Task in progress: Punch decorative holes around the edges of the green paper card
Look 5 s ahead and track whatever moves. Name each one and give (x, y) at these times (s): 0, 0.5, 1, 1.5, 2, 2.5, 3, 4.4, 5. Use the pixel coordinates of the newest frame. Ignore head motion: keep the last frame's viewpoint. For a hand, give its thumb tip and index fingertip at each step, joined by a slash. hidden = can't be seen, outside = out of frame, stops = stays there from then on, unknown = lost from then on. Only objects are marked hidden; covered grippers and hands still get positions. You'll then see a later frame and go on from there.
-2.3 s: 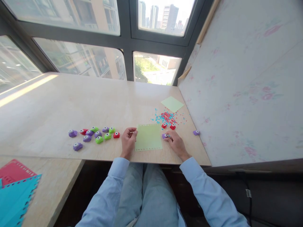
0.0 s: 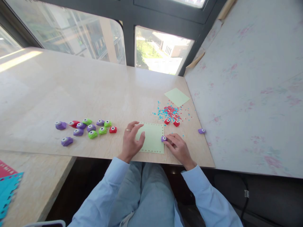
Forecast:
left hand: (142, 132)/(143, 126) (152, 140)/(152, 132) stops

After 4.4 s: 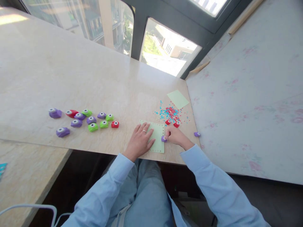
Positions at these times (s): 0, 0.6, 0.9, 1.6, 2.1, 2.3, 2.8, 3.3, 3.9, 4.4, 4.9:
green card with punched edges: (152, 137) (152, 138) (152, 138) (152, 138) (155, 144) (155, 144) (155, 144) (155, 144) (150, 139) (146, 139) (143, 140)
purple craft punch: (164, 139) (164, 138) (164, 138) (180, 145) (165, 151) (157, 156) (147, 150) (137, 139) stops
right hand: (165, 138)/(168, 138) (166, 137)/(166, 136) (163, 139)/(162, 134) (182, 144)/(179, 140) (168, 154)/(165, 147) (158, 157)/(154, 150) (161, 158)/(159, 148) (169, 148)/(170, 141) (165, 139)/(164, 139) (156, 136)/(154, 138) (143, 140)/(143, 135)

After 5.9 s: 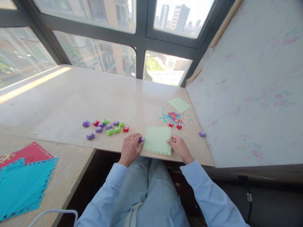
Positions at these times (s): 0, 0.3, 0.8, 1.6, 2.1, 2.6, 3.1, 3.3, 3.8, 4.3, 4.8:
green card with punched edges: (158, 140) (159, 138) (162, 138) (161, 141) (160, 140) (160, 139) (159, 137) stops
left hand: (143, 142)/(143, 137) (143, 141)/(143, 137) (143, 141)/(143, 137) (144, 141)/(143, 137) (145, 142)/(143, 137) (143, 141)/(144, 137) (144, 141)/(144, 137) (143, 142)/(144, 137) (143, 142)/(142, 134) (145, 136)/(136, 142) (148, 136)/(138, 139)

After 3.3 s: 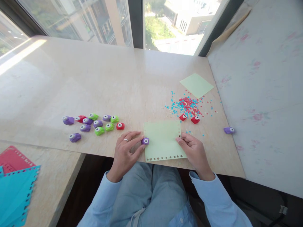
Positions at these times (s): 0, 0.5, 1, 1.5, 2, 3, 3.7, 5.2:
purple craft punch: (145, 141) (144, 141) (144, 140) (145, 141) (145, 141) (145, 142) (146, 144) (117, 134)
left hand: (144, 144)/(144, 137) (143, 145)/(141, 133) (145, 139)/(133, 147) (150, 139)/(135, 141) (152, 140)/(137, 142) (149, 141)/(140, 144) (154, 145)/(138, 144) (119, 137)/(119, 130)
right hand: (177, 138)/(173, 135) (176, 138)/(174, 135) (176, 138)/(176, 131) (175, 139)/(176, 130) (176, 139)/(176, 130) (175, 140)/(175, 129) (175, 140)/(175, 129) (177, 138)/(178, 132)

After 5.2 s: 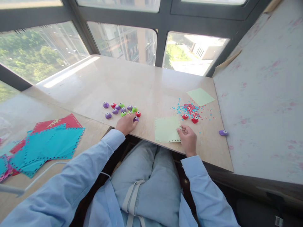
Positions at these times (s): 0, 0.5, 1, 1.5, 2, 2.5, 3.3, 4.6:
green card with punched edges: (168, 129) (183, 124) (176, 132) (173, 133) (172, 137) (171, 136) (170, 134) (170, 134)
red craft punch: (195, 120) (195, 120) (195, 120) (195, 120) (195, 120) (196, 118) (190, 132) (187, 132)
left hand: (136, 120)/(136, 117) (135, 119)/(135, 116) (160, 125)/(158, 125) (163, 122)/(160, 119) (162, 124)/(162, 123) (161, 124)/(161, 124) (159, 121)/(160, 122) (159, 121)/(160, 122)
right hand: (178, 128)/(179, 126) (194, 128)/(197, 129) (188, 132)/(192, 129) (187, 133)/(190, 128) (200, 130)/(202, 125) (195, 120)/(195, 118) (193, 134)/(190, 131) (191, 134)/(187, 131)

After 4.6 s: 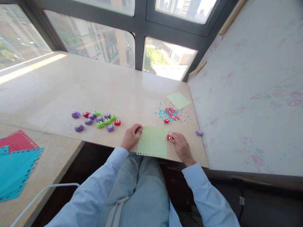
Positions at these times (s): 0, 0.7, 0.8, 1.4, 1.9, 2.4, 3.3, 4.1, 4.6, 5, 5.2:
green card with punched edges: (153, 141) (152, 140) (152, 140) (155, 140) (156, 134) stops
left hand: (141, 129)/(142, 130) (142, 127)/(144, 127) (142, 127)/(144, 128) (150, 129)/(148, 130) (148, 123)/(148, 125) (153, 131)/(151, 122) (155, 135)/(155, 125) stops

